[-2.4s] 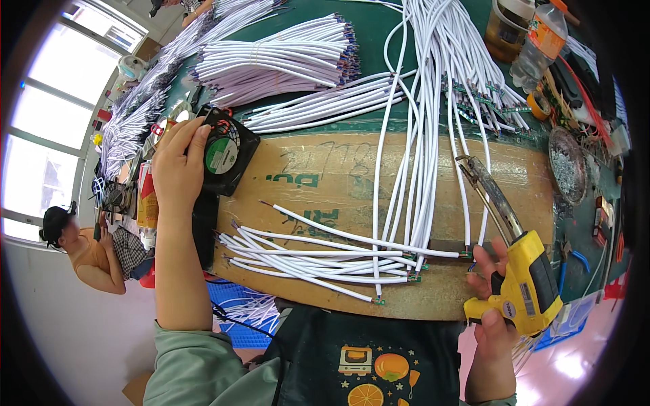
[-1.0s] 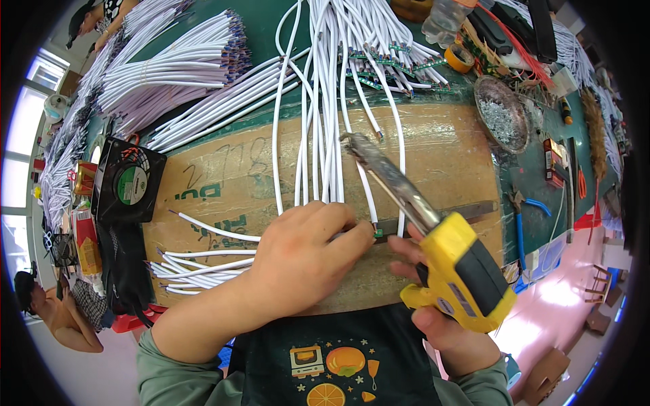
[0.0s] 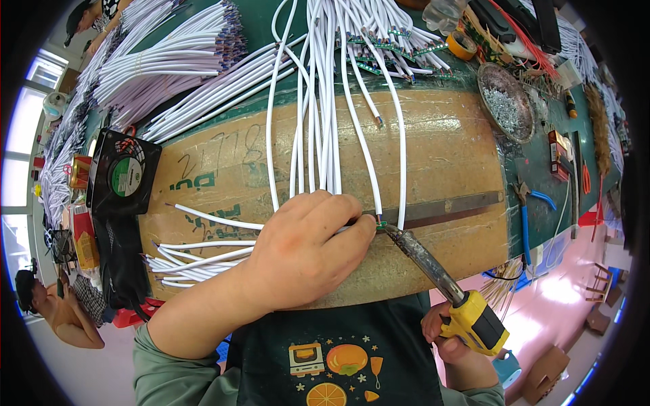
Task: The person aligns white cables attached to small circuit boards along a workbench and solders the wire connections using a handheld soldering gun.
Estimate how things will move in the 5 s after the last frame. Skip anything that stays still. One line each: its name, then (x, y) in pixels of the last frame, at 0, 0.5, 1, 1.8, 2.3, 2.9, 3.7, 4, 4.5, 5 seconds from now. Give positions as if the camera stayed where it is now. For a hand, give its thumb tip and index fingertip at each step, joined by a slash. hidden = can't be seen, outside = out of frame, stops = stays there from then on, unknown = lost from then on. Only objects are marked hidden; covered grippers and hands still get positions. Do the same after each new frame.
yellow soldering gun: (465, 309) (464, 306) (464, 305) (487, 299) (504, 282) (522, 220) (523, 216) (518, 219) (511, 216) (473, 207)
short white cable: (259, 227) (259, 228) (260, 229) (257, 231) (203, 246) hidden hidden hidden hidden hidden
long white cable with circuit board: (352, 112) (352, 112) (352, 112) (349, 110) (333, 123) hidden hidden hidden hidden hidden
long white cable with circuit board: (399, 114) (399, 114) (399, 114) (399, 114) (399, 114) (399, 114) (399, 114) (399, 114) (424, 122) (406, 146)
short white cable: hidden hidden hidden hidden hidden (184, 109) (76, 289) (190, 348) (283, 293) (361, 237)
left hand: (358, 234)/(371, 223) (358, 234)/(371, 222) (357, 235)/(370, 223) (354, 238)/(368, 225) (290, 257)/(298, 241) (261, 94)/(259, 85) unknown
right hand: (444, 347)/(440, 315) (443, 345)/(442, 313) (440, 346)/(437, 316) (463, 345)/(458, 289) (481, 334)/(471, 276) (508, 275)/(486, 224) (510, 273)/(485, 221) (498, 282)/(480, 224) (482, 282)/(472, 221) (412, 278)/(423, 239)

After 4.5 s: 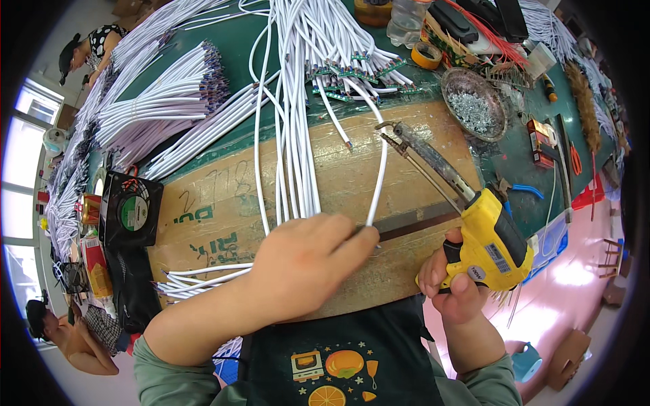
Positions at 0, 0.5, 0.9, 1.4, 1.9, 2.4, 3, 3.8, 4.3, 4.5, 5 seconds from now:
yellow soldering gun: (483, 215) (442, 212) (421, 207) (426, 215) (438, 200) (391, 175) (390, 159) (453, 294) (443, 299) stops
long white cable with circuit board: (385, 142) (365, 168) (365, 168) (365, 168) (365, 168) (364, 136) (373, 125) (374, 136) stops
short white cable: (272, 303) (340, 251) (332, 284) (330, 286) (232, 266) (239, 259) (244, 248) stops
left hand: (350, 254)/(367, 237) (347, 260)/(349, 240) (362, 288)/(360, 274) (357, 291)/(357, 283) (335, 264)/(338, 254) (332, 260)/(332, 251) (334, 247)/(337, 236) (330, 248)/(334, 237) stops
right hand: (460, 281)/(448, 225) (391, 284)/(397, 247) (378, 274)/(383, 251) (376, 286)/(380, 270) (388, 282)/(401, 218) (374, 269)/(374, 195) (377, 255)/(374, 181) (428, 338)/(422, 312) (428, 341)/(421, 319) (429, 341)/(420, 311) (426, 340)/(419, 314)

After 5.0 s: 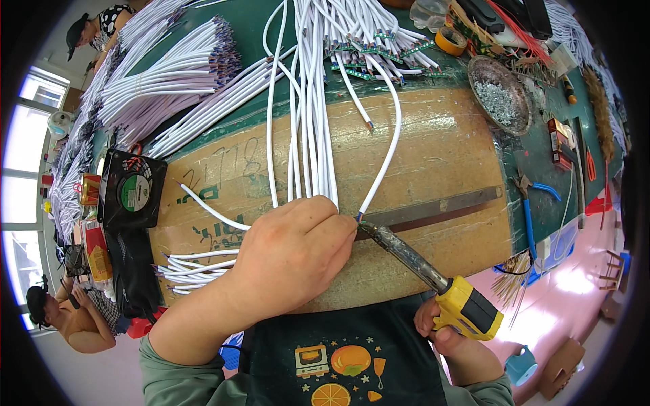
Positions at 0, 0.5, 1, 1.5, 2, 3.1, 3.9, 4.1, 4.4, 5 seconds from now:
yellow soldering gun: (454, 294) (464, 294) (482, 288) (533, 237) (545, 193) (542, 191) stops
long white cable with circuit board: (398, 117) (398, 117) (398, 114) (338, 128) (345, 115) stops
short white cable: (248, 228) (247, 229) (245, 229) (207, 268) hidden hidden hidden hidden hidden hidden
left hand: (343, 236)/(348, 227) (344, 236)/(347, 229) (343, 236)/(347, 229) (291, 286)/(298, 270) (337, 149)/(336, 128) (312, 39)/(311, 30) (396, 47)/(392, 28) (394, 41)/(389, 32) (369, 41)/(358, 16) (364, 63)/(372, 49)
right hand: (437, 339)/(431, 311) (443, 341)/(434, 298) (457, 337)/(450, 286) (510, 297)/(492, 237) (535, 241)/(514, 198) (529, 234)/(509, 195) (528, 240)/(511, 199) stops

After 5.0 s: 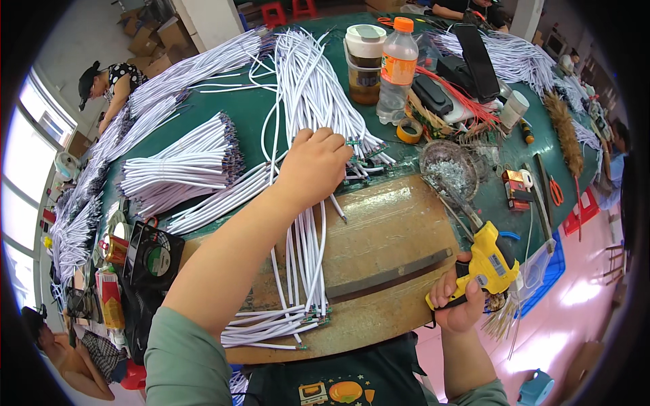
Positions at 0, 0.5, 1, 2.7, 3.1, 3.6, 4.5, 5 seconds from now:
long white cable with circuit board: hidden hidden (329, 92) (333, 200) (335, 203) (339, 206) (335, 214) (333, 218)
long white cable with circuit board: hidden hidden (335, 93) (336, 192) (337, 193) (341, 194) (334, 194) (331, 197)
left hand: (340, 165)/(345, 152) (343, 154)/(343, 143) (338, 130)/(336, 123) (332, 305)/(345, 292) (339, 315)/(347, 298) (350, 316)/(347, 308) (356, 313)/(357, 307) (342, 312)/(354, 297)
right hand: (476, 282)/(461, 253) (474, 281)/(461, 253) (473, 281)/(460, 252) (481, 281)/(464, 250) (482, 281)/(464, 252) (480, 278)/(466, 247) (471, 272)/(465, 238) (473, 273)/(466, 240)

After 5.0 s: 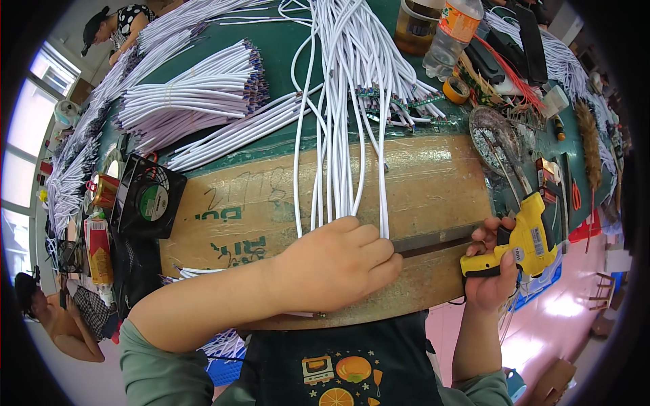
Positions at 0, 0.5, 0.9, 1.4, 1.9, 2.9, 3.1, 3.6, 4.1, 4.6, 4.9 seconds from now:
yellow soldering gun: (530, 213) (529, 215) (530, 212) (527, 219) (461, 236) (461, 224) (462, 225) (465, 223) (462, 223) (457, 221) (476, 274)
long white cable with circuit board: (381, 162) (382, 166) (382, 166) (382, 166) (382, 166) (382, 166) (382, 166) (385, 178) stops
long white cable with circuit board: (383, 137) (384, 142) (384, 142) (384, 142) (384, 142) (388, 171) (388, 173) (389, 173) (389, 176) (389, 176) (388, 156)
short white cable: hidden (216, 149) (274, 82) (246, 276) (253, 276) (271, 269) (270, 270) (272, 274) (269, 273) (273, 255) (277, 247)
left hand: (372, 277)/(389, 261) (277, 125)/(272, 118) (271, 96)/(267, 90) (353, 275)/(355, 267) (347, 267)/(352, 257) (366, 261)/(368, 252) (367, 260)/(368, 252) (371, 263)/(378, 251) (367, 261)/(380, 249) stops
right hand: (510, 254)/(504, 218) (509, 255)/(503, 218) (510, 254)/(503, 217) (507, 267)/(497, 224) (440, 307)/(430, 243) (439, 294)/(430, 239) (438, 294)/(430, 239) (443, 295)/(433, 239) (439, 295)/(427, 237) (436, 292)/(425, 236) (451, 331)/(440, 277)

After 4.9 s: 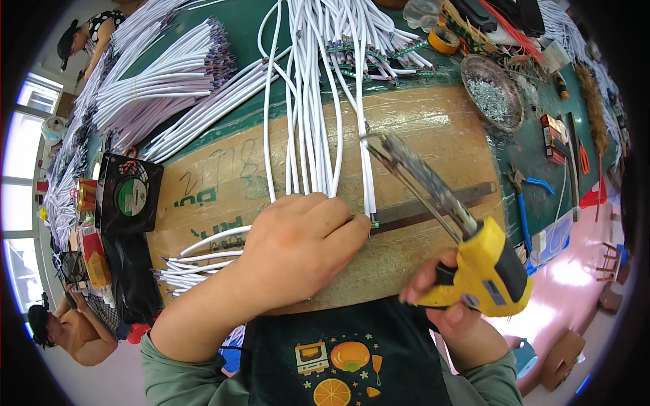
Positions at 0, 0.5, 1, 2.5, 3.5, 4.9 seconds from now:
yellow soldering gun: (481, 247) (468, 292) (464, 288) (470, 288) (495, 276) (497, 207)
long white cable with circuit board: (363, 140) (361, 138) (361, 138) (361, 138) (333, 132) hidden
short white cable: (248, 228) (250, 234) (246, 231) hidden (197, 250) hidden
right hand: (453, 317)/(439, 250) (455, 339)/(440, 301) (452, 333)/(436, 299) (456, 333)/(440, 291) (481, 327)/(462, 280) (464, 291)/(445, 223)

